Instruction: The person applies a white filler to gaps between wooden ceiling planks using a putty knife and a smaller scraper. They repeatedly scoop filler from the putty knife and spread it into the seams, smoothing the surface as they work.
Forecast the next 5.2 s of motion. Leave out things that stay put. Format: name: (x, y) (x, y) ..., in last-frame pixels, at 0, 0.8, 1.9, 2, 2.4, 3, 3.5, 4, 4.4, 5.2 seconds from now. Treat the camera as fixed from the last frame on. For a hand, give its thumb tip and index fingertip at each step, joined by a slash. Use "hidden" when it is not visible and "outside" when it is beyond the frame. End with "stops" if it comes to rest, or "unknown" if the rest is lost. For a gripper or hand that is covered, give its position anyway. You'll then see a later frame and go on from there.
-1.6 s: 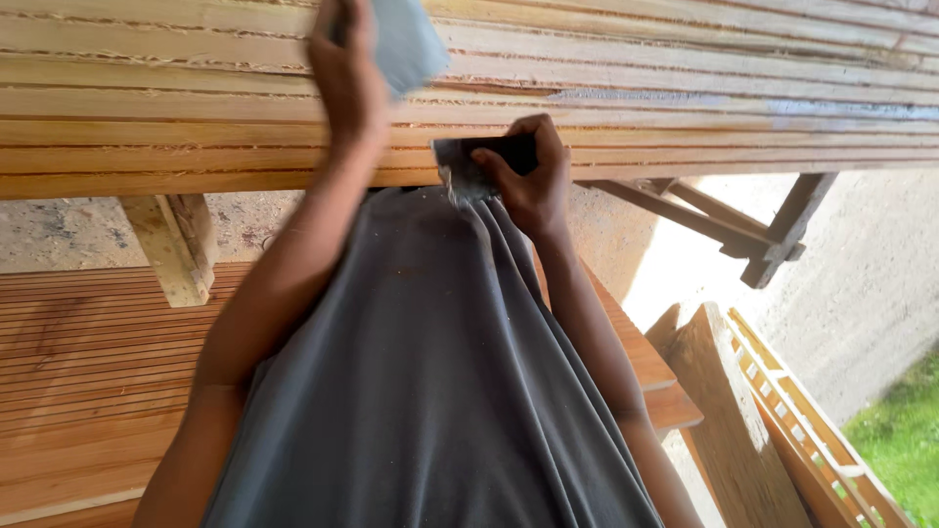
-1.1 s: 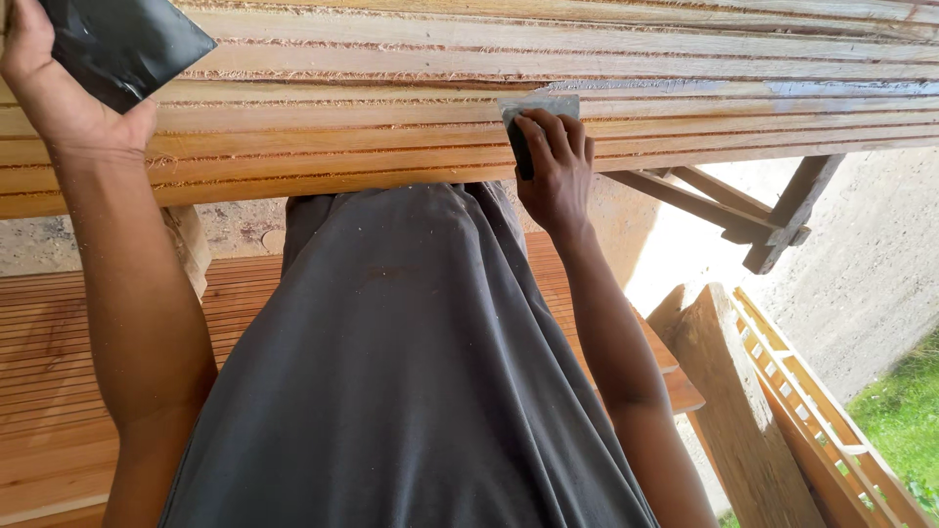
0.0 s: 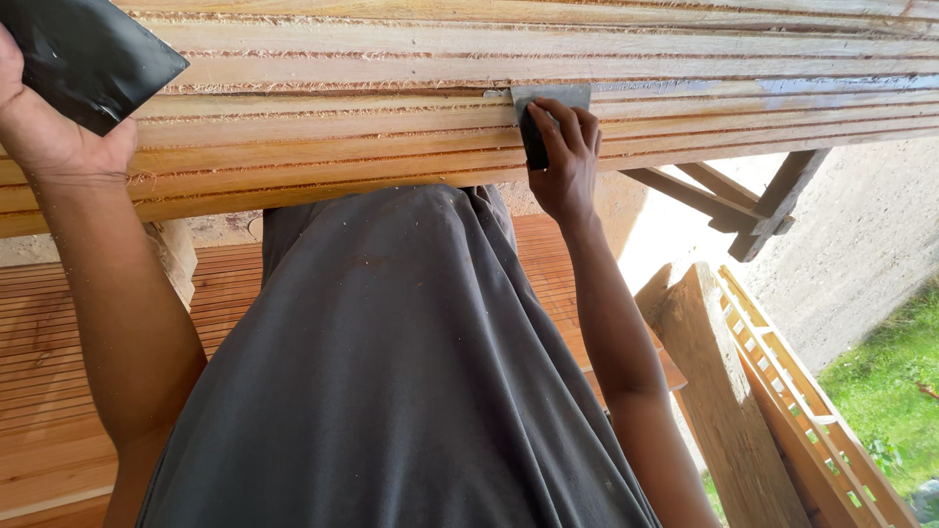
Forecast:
wide dark putty knife: (91, 59) (108, 61) (219, 67) (161, 63) (79, 73) (75, 83) (84, 90) (83, 96) (89, 95) (273, 183)
smaller metal scraper: (547, 114) (490, 124) (480, 142) (498, 124) (493, 126) (538, 111) (556, 128) (541, 105) (490, 104) (339, 215)
left hand: (8, 41)/(46, 24) (9, 26)/(49, 6) (159, 25)/(176, 12) (90, 26)/(105, 11) (7, 49)/(36, 41) outside/(39, 31) (5, 72)/(49, 49) (14, 68)/(49, 53) (3, 64)/(53, 46) (230, 169)/(244, 132)
right hand: (534, 141)/(534, 110) (473, 153)/(466, 115) (465, 173)/(459, 132) (475, 149)/(477, 116) (484, 159)/(474, 117) (546, 112)/(540, 109) (566, 124)/(553, 118) (561, 117)/(548, 110) (523, 119)/(504, 113) (358, 257)/(319, 248)

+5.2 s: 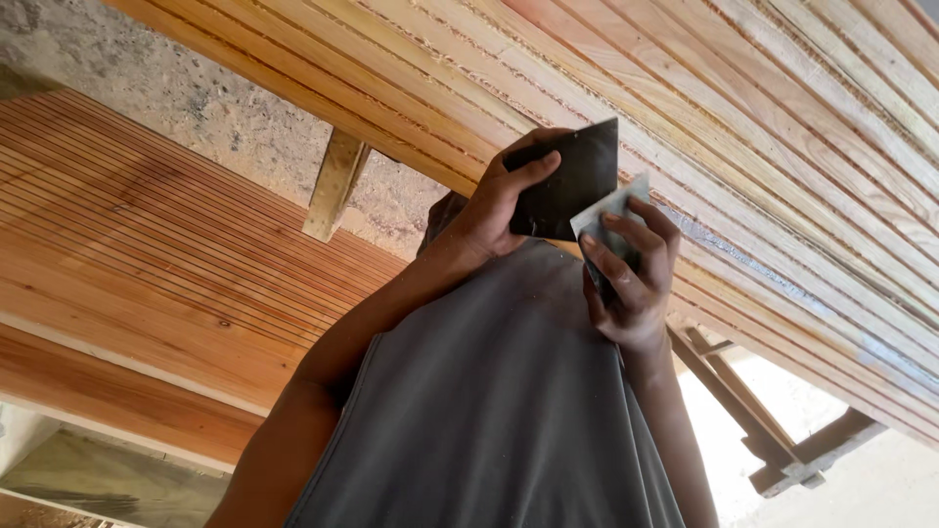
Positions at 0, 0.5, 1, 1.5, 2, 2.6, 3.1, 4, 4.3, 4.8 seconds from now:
wide dark putty knife: (565, 182) (569, 220) (602, 241) (507, 41) (409, 17) (413, 14) (523, 86) (529, 341) (522, 386) (470, 360)
smaller metal scraper: (613, 227) (693, 233) (675, 248) (671, 248) (664, 223) (669, 234) (661, 190) (716, 302) (639, 344) (547, 325)
left hand: (553, 156)/(572, 140) (581, 204)/(602, 194) (625, 216)/(635, 204) outside outside outside (508, 46)/(532, 37) (528, 336)/(547, 283) (510, 383)/(528, 347) (457, 356)/(472, 309)
right hand: (590, 266)/(587, 241) (712, 208)/(788, 167) (683, 216)/(726, 233) (665, 267)/(675, 258) (640, 244)/(656, 209) (646, 253)/(661, 224) (648, 232)/(654, 198) (733, 247)/(781, 225) (619, 311)/(687, 299) (528, 287)/(595, 296)

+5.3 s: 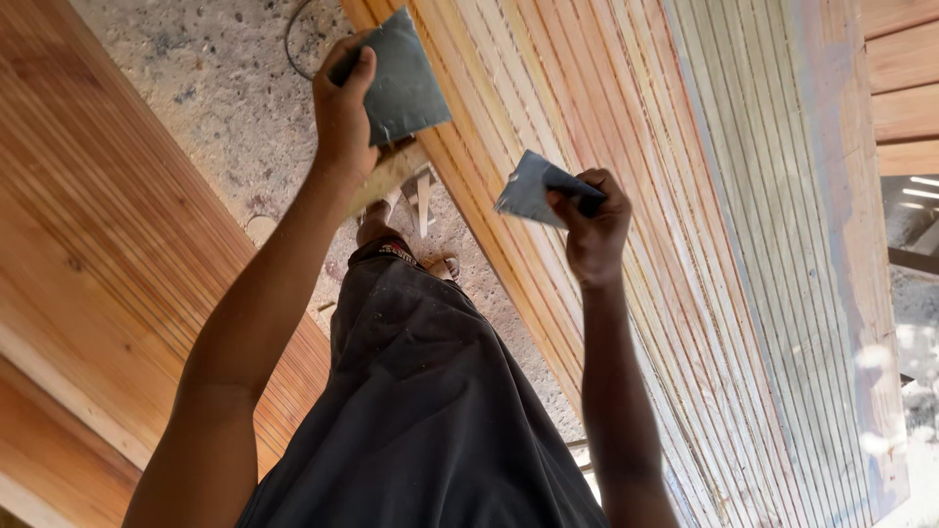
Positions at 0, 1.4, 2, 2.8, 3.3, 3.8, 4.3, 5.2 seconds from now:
wide dark putty knife: (396, 82) outside outside outside outside outside (412, 49) outside
smaller metal scraper: (538, 192) outside outside outside outside (498, 28) (503, 61) outside
left hand: (369, 54)/(379, 43) outside outside outside outside outside (419, 17)/(428, 29) outside
right hand: (551, 193)/(573, 184) outside (491, 0)/outside outside outside (523, 49)/(505, 14) (505, 38)/(551, 22) outside

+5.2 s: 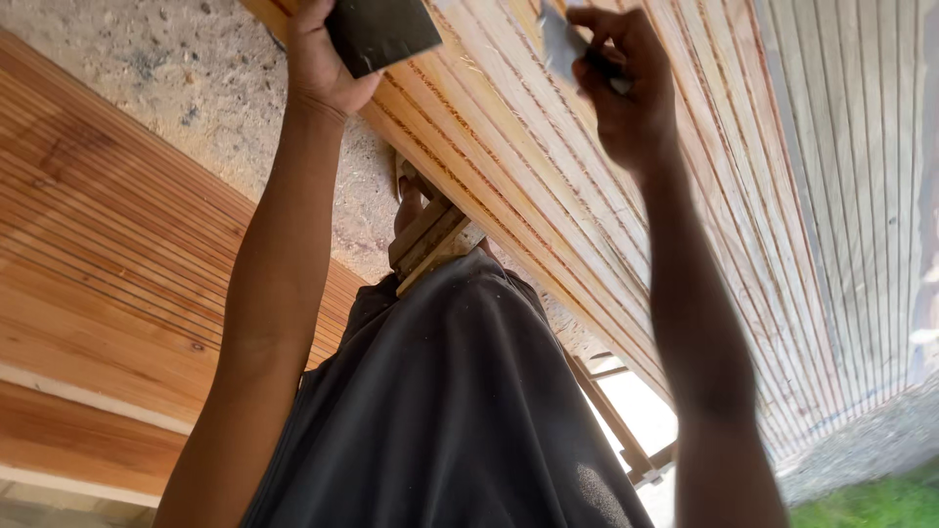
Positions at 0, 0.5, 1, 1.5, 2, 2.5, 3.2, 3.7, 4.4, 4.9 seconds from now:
wide dark putty knife: (381, 26) (388, 15) (390, 11) (391, 10) (395, 11) (394, 9) (414, 11) (523, 179) (466, 67) (470, 71)
smaller metal scraper: (569, 48) outside outside outside outside outside (583, 79) (609, 171) (663, 12) outside
left hand: outside outside outside outside outside outside outside (480, 155)/(495, 142) (434, 29)/(454, 16) (451, 37)/(465, 24)
right hand: (586, 72)/(595, 56) outside outside outside outside outside (589, 100)/(568, 66) (602, 198)/(590, 174) (666, 39)/outside (626, 17)/outside

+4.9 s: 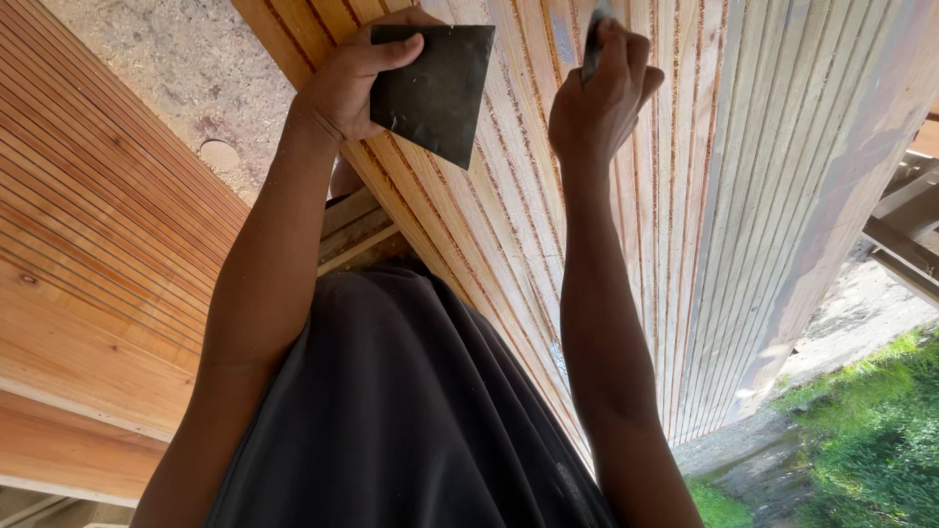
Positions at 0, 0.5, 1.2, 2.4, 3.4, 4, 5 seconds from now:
wide dark putty knife: (433, 88) (432, 89) (521, 223) (548, 226) (583, 389) (571, 427) (468, 132)
smaller metal scraper: (594, 41) (596, 37) (578, 260) (552, 274) (608, 514) (687, 447) (596, 222)
left hand: (420, 46)/(440, 34) (417, 42)/(434, 25) (509, 182)/(526, 166) (561, 205)/(561, 191) (568, 390)/(606, 352) (545, 432)/(584, 372) (439, 118)/(445, 88)
right hand: (603, 82)/(615, 29) (587, 75)/(606, 19) (596, 273)/(579, 262) (569, 236)/(600, 265) (541, 512)/outside (629, 424)/(649, 482) (593, 226)/(581, 200)

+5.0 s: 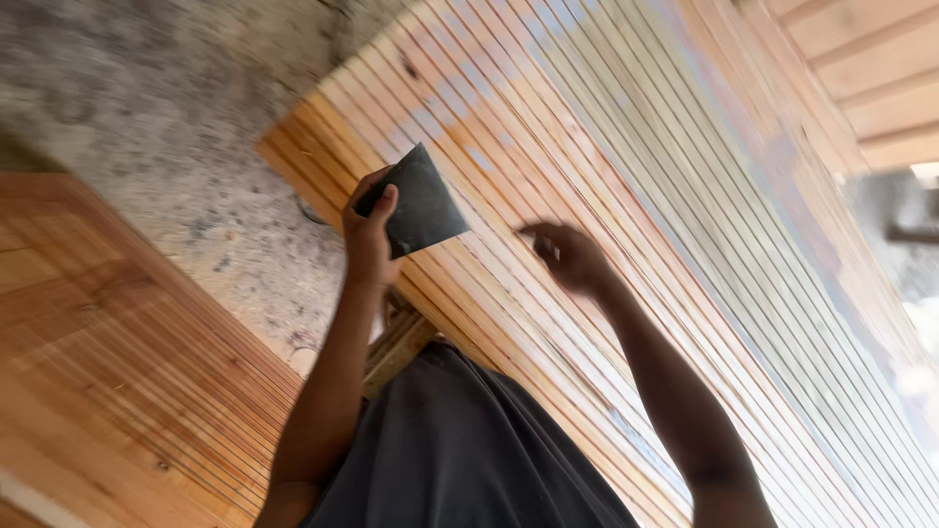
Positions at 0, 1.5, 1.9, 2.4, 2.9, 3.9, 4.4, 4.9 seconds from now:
wide dark putty knife: (418, 202) (451, 252) (447, 246) (449, 236) (449, 239) stops
smaller metal scraper: (537, 243) (574, 70) (572, 63) (561, 70) (569, 62) (540, 65) (549, 69) (570, 76)
left hand: (396, 196)/(400, 186) (445, 229)/(460, 230) (442, 233)/(457, 237) (439, 225)/(457, 234) (441, 227)/(457, 232) stops
right hand: (536, 247)/(520, 233) (581, 80)/(566, 63) (608, 76)/(561, 92) (596, 36)/(559, 95) (608, 57)/(567, 87) (582, 64)/(555, 71) (592, 71)/(572, 68) (604, 68)/(578, 88)

